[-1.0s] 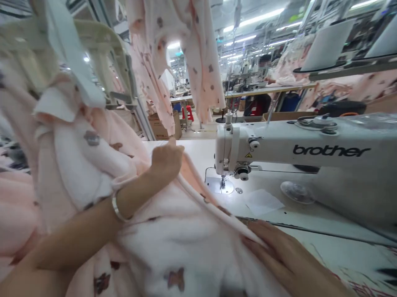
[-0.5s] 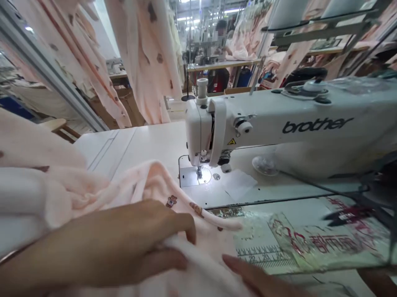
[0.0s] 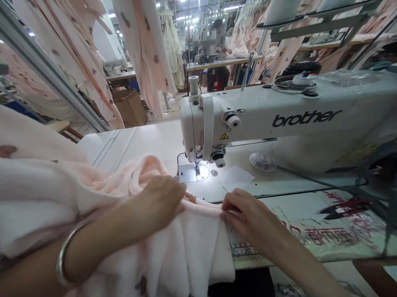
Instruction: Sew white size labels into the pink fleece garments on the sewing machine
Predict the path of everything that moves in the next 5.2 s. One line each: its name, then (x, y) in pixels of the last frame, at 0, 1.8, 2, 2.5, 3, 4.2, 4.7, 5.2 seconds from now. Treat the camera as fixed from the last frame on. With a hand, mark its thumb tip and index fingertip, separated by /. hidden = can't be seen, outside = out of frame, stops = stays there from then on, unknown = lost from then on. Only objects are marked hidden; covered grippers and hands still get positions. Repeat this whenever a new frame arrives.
pink fleece garment with bear print: (130, 227) (138, 210) (138, 212) (140, 212) (139, 212) (141, 211) (143, 198) (140, 205)
left hand: (185, 200)/(182, 198) (195, 174)/(185, 178) (195, 172)/(190, 176) (194, 170)/(191, 174) (191, 169)/(187, 174) (192, 168)/(190, 172) unknown

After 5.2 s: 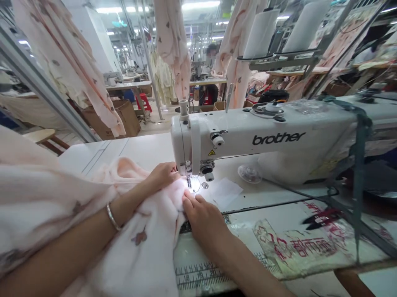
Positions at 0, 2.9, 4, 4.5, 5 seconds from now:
pink fleece garment with bear print: hidden hidden outside (83, 218) (95, 223)

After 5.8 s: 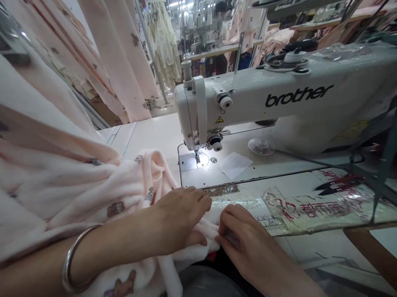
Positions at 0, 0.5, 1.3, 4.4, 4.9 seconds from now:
pink fleece garment with bear print: (112, 202) (126, 215) (137, 199) (139, 190) (141, 182)
left hand: (200, 235)/(201, 218) (209, 217)/(208, 208) (209, 188)/(204, 195) (195, 156)/(195, 156) unknown
right hand: (227, 235)/(223, 242) (223, 214)/(230, 215) (219, 189)/(223, 198) (217, 179)/(206, 183) (207, 182)/(197, 177)

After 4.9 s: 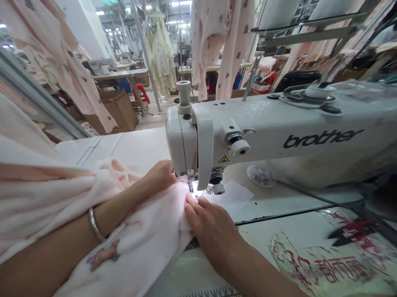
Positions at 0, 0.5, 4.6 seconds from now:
right hand: (201, 223)/(189, 214) (200, 223)/(185, 205) unknown

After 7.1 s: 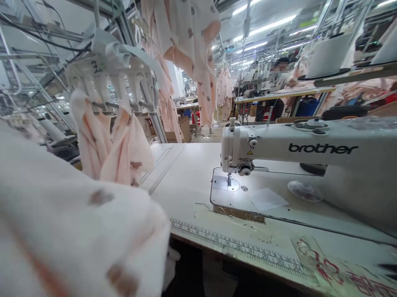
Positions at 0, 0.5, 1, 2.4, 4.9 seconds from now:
pink fleece garment with bear print: hidden (186, 207) (194, 206) (201, 209) (190, 199)
right hand: (186, 284)/(175, 259) (255, 221)/(244, 216) unknown

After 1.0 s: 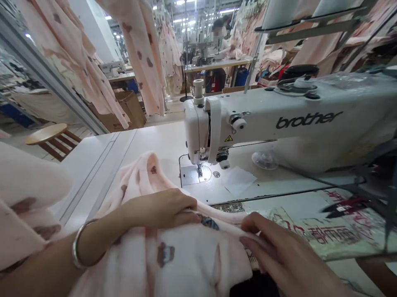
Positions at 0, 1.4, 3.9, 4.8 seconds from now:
pink fleece garment with bear print: (161, 243) (174, 242) (155, 218) (156, 215)
left hand: (201, 224)/(190, 227) (231, 219)/(222, 221) (195, 169)/(189, 171) (194, 170)/(191, 171)

